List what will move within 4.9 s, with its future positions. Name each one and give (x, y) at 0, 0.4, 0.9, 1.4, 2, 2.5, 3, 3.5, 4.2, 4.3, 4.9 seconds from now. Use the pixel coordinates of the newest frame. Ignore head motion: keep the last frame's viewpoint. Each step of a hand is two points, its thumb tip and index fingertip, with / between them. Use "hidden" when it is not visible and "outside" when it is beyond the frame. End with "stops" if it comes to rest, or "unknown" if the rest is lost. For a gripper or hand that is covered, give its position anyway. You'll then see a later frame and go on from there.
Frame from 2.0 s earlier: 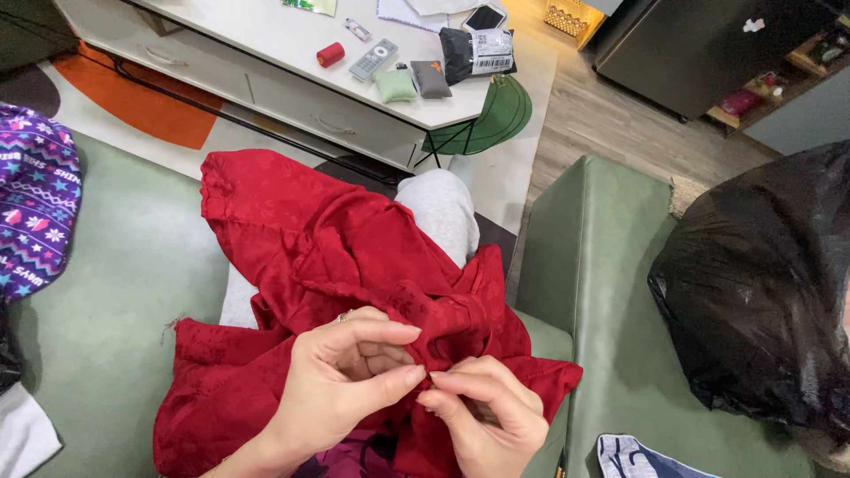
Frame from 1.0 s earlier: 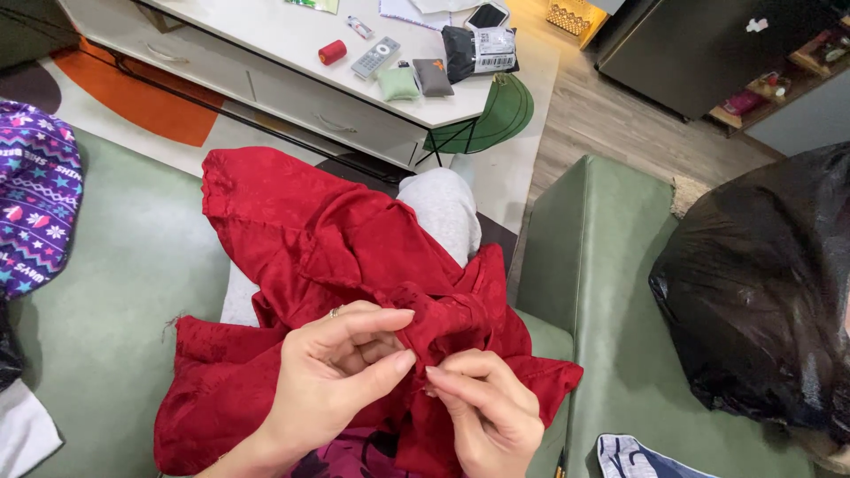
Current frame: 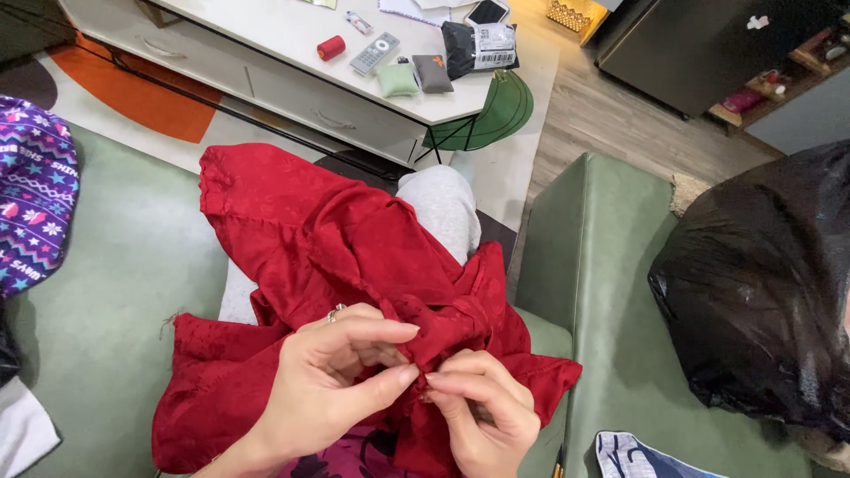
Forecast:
sewing needle with red thread: (424, 378) (426, 383) (418, 362) (417, 370) (419, 380) (414, 361) (414, 361) (413, 368) (417, 375) stops
left hand: (412, 375)/(414, 335) (414, 379)/(418, 327) (404, 358)/(406, 320) (407, 369)/(409, 321) (409, 376)/(414, 322) (410, 371)/(403, 327) (402, 360)/(402, 323) (405, 368)/(405, 321) (409, 371)/(405, 328) (409, 373)/(405, 327) (415, 376)/(424, 327)
right hand: (432, 382)/(431, 378) (434, 381)/(438, 388) (431, 373)/(428, 362) (431, 375)/(426, 368) (431, 377)/(428, 380) (429, 369)/(425, 361) (428, 371)/(426, 361) (427, 375)/(424, 368) stops

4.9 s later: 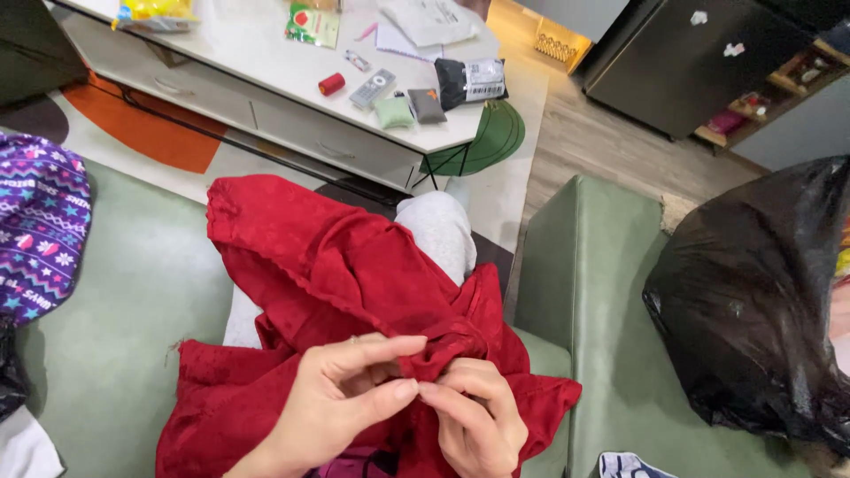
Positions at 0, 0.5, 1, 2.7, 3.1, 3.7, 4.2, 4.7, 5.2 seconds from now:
red satin garment: (372, 312) (371, 313) (372, 314) (387, 306) (376, 306) (377, 295) (362, 295) stops
sewing needle with red thread: (418, 386) (443, 359) (471, 371) hidden (460, 414) (467, 412) (377, 316) (373, 333) (374, 340)
left hand: (415, 389)/(423, 343) (418, 372)/(436, 342) (442, 397)/(440, 337) (400, 342)/(393, 343) (440, 331)/(420, 356) (384, 313)/(359, 309) (339, 311)/(335, 292) (364, 340)/(362, 307) (367, 345)/(365, 312)
right hand: (429, 388)/(427, 384) (440, 368)/(448, 358) (478, 369)/(489, 374) (825, 443)/(825, 422) (466, 414)/(464, 435) (470, 400)/(468, 412) (385, 322)/(382, 312) (387, 345)/(380, 330) (391, 351)/(383, 338)

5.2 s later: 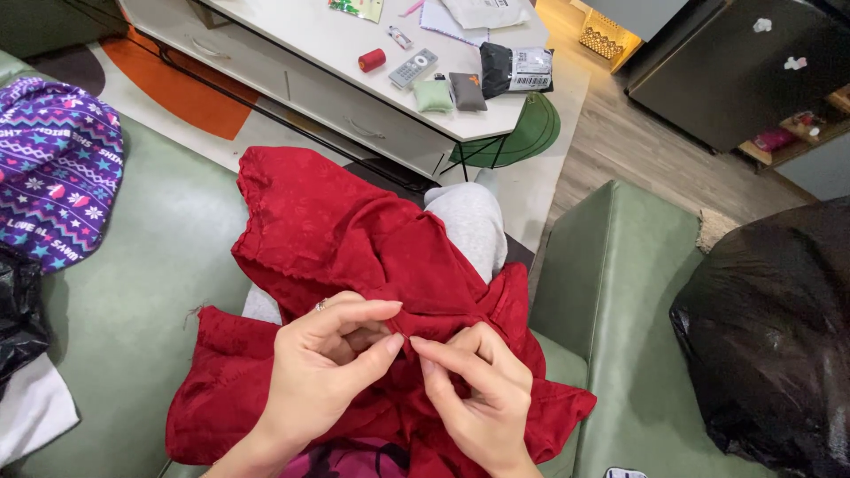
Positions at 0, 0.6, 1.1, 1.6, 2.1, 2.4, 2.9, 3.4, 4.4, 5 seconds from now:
red satin garment: (393, 287) (395, 287) (396, 289) (396, 290) (399, 290) (399, 290) (399, 291) (398, 291) (401, 290) (402, 272)
sewing needle with red thread: (408, 340) (413, 345) (414, 352) (416, 362) (426, 370) (418, 358) (415, 361) (417, 370) (420, 387) (470, 337)
left hand: (398, 343)/(399, 308) (403, 351)/(405, 313) (404, 359)/(405, 324) (405, 367)/(400, 328) (415, 375)/(404, 318) (402, 353)/(403, 322) (403, 360)/(403, 321) (409, 371)/(410, 327) (414, 382)/(406, 313) (417, 395)/(451, 293)
right hand: (424, 352)/(418, 340) (433, 358)/(426, 346) (429, 364)/(425, 353) (423, 373)/(426, 363) (422, 374)/(436, 370) (426, 371)/(432, 359) (433, 367)/(430, 360) (431, 375)/(430, 370) (413, 391)/(444, 388) (487, 333)/(475, 329)

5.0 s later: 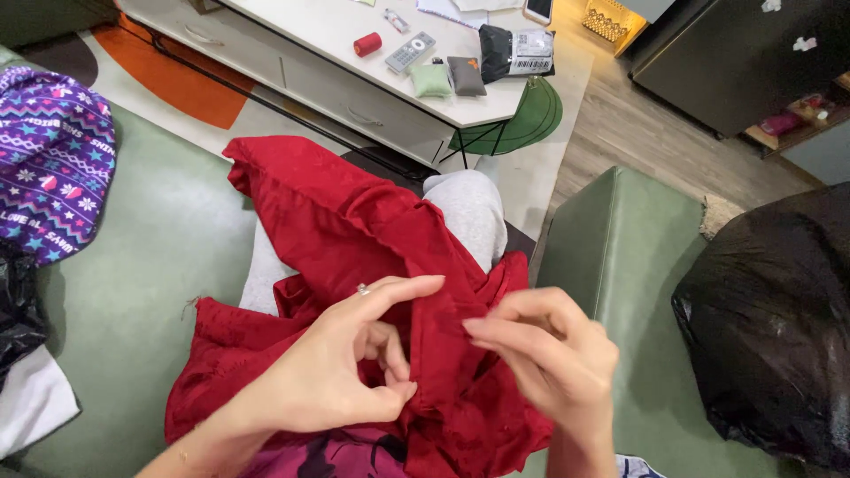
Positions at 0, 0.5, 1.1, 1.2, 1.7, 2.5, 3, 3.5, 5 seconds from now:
red satin garment: (396, 266) (385, 276) (389, 274) (388, 278) (390, 287) (393, 293) (400, 291) (397, 282) (404, 282)
sewing needle with red thread: (465, 332) (427, 333) hidden hidden hidden hidden (496, 326) (525, 343) (460, 373)
left hand: (412, 391)/(446, 286) (399, 413)/(470, 308) (404, 403)/(476, 298) (404, 412)/(488, 308) (421, 418)/(502, 336) (415, 428)/(499, 335) (435, 417)/(475, 368) (461, 385)/(492, 315) (443, 365)/(437, 316)
right hand: (483, 327)/(470, 324) (461, 339)/(433, 328) (493, 324)/(459, 313) (522, 290)/(457, 281) (459, 277)/(516, 281) (496, 359)/(476, 345) (522, 351)/(497, 334) (523, 354)/(528, 343) (467, 385)/(470, 375)

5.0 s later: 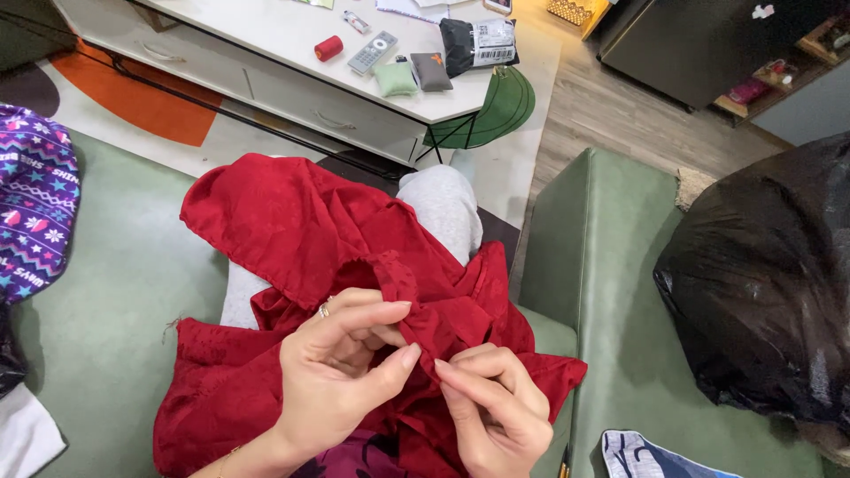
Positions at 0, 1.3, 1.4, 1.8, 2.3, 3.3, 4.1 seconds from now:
sewing needle with red thread: (432, 362) (431, 375) (433, 376) (436, 379) (428, 357) (425, 362) (436, 350)
left hand: (416, 356)/(405, 309) (419, 375)/(412, 325) (421, 377)/(415, 324) (422, 374)/(414, 323) (409, 350)/(404, 318) (413, 359)/(405, 325) (437, 360)/(441, 327)
right hand: (440, 373)/(440, 364) (443, 379)/(440, 377) (446, 378)/(441, 378) (437, 376)/(444, 381) (440, 368)/(438, 358) (434, 375)/(435, 363) (437, 347)/(445, 347)

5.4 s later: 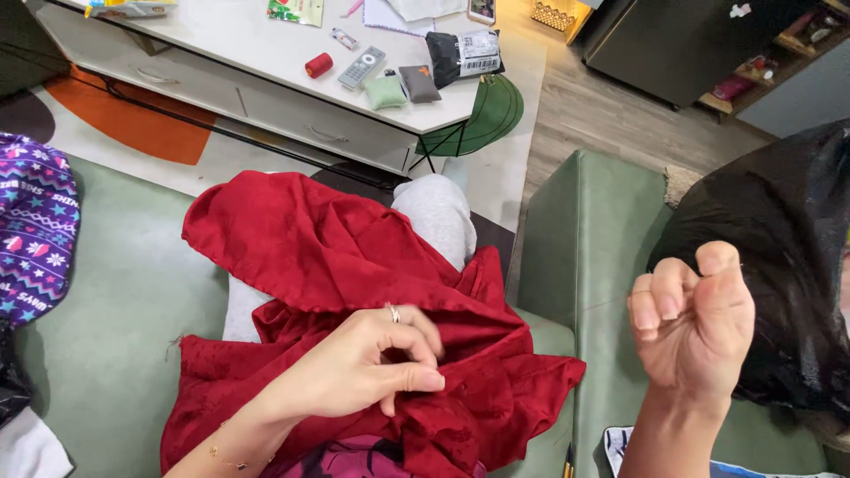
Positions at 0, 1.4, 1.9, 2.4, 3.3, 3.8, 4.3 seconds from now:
red satin garment: (372, 295) (388, 325) (387, 321) (371, 289) (369, 292) (368, 290) (384, 303)
sewing needle with red thread: (701, 266) hidden hidden hidden hidden hidden (485, 375)
left hand: (443, 381)/(431, 386) (387, 263)/(398, 321) (391, 306)/(384, 321) (414, 308)/(399, 312) (450, 313)/(461, 269) (461, 356)/(444, 244) (391, 331)/(372, 295)

